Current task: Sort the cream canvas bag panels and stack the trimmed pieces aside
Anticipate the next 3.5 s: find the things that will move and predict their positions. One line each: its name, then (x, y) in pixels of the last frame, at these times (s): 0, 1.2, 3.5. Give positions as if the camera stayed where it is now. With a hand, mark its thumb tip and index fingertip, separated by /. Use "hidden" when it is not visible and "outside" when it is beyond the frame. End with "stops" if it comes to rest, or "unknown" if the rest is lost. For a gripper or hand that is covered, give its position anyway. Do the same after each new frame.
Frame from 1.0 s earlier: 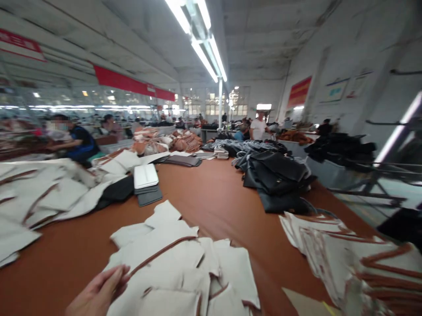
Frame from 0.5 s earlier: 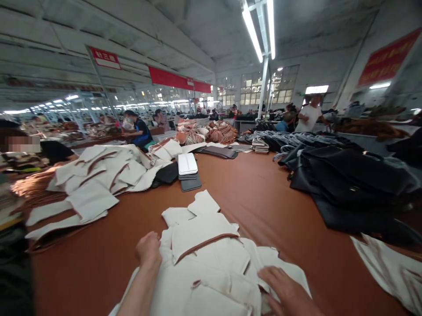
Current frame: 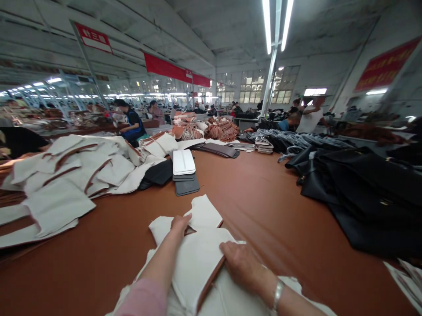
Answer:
right hand: (233, 258)/(224, 254) outside outside

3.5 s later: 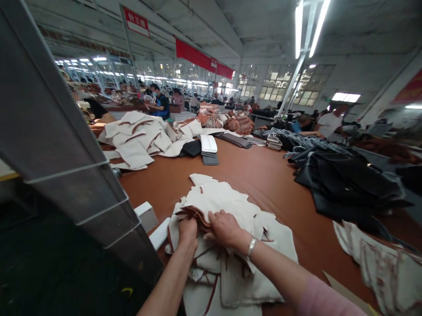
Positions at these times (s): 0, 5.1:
stack of cream canvas panels: (203, 209) (233, 203)
left hand: (198, 212)/(199, 214) (213, 205)/(216, 205)
right hand: (209, 236)/(209, 220) (244, 186)/(238, 185)

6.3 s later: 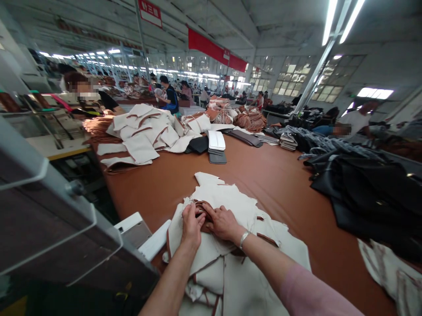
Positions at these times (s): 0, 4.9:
left hand: (193, 204)/(194, 203) (244, 223)/(244, 217)

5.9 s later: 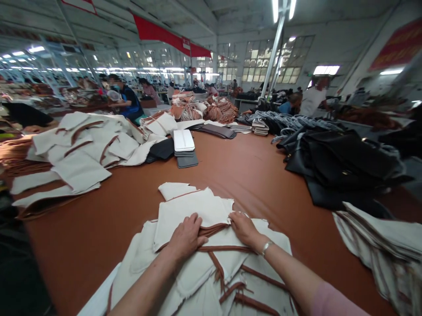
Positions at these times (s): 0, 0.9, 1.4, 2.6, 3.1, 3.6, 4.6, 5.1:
bunch of brown-trimmed cream panels: (196, 215) (215, 219) (226, 213) (232, 221) (237, 215) (247, 203) outside (358, 222)
left hand: (202, 237)/(201, 228) (214, 227)/(219, 226) (217, 198)/(223, 197) (222, 227)/(229, 228) (243, 214)/(237, 214) (268, 204)/(260, 201) unknown
right hand: (233, 222)/(228, 220) (256, 255)/(250, 232) (238, 260)/(225, 248) (264, 249)/(255, 238) (275, 245)/(275, 229) (288, 261)/(284, 262) outside unknown

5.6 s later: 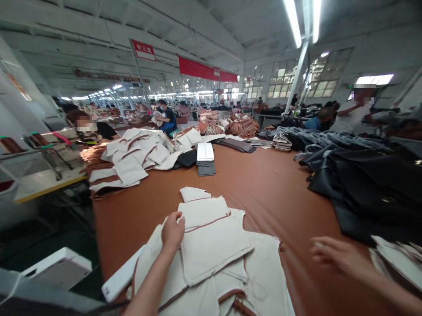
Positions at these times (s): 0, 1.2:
bunch of brown-trimmed cream panels: (212, 246) (204, 218)
left hand: (181, 217)/(181, 215) (200, 197)/(201, 198)
right hand: (300, 251)/(296, 254) (220, 213)/(218, 216)

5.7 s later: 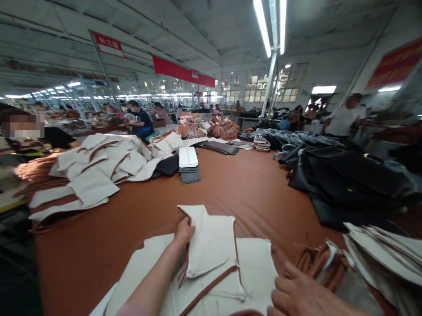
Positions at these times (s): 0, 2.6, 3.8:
cream canvas panel with brown trim: (210, 239) (189, 285) (187, 258)
left hand: (198, 222)/(197, 223) outside (138, 315)/(147, 270)
right hand: (269, 311)/(283, 315) outside (220, 232)/(213, 236)

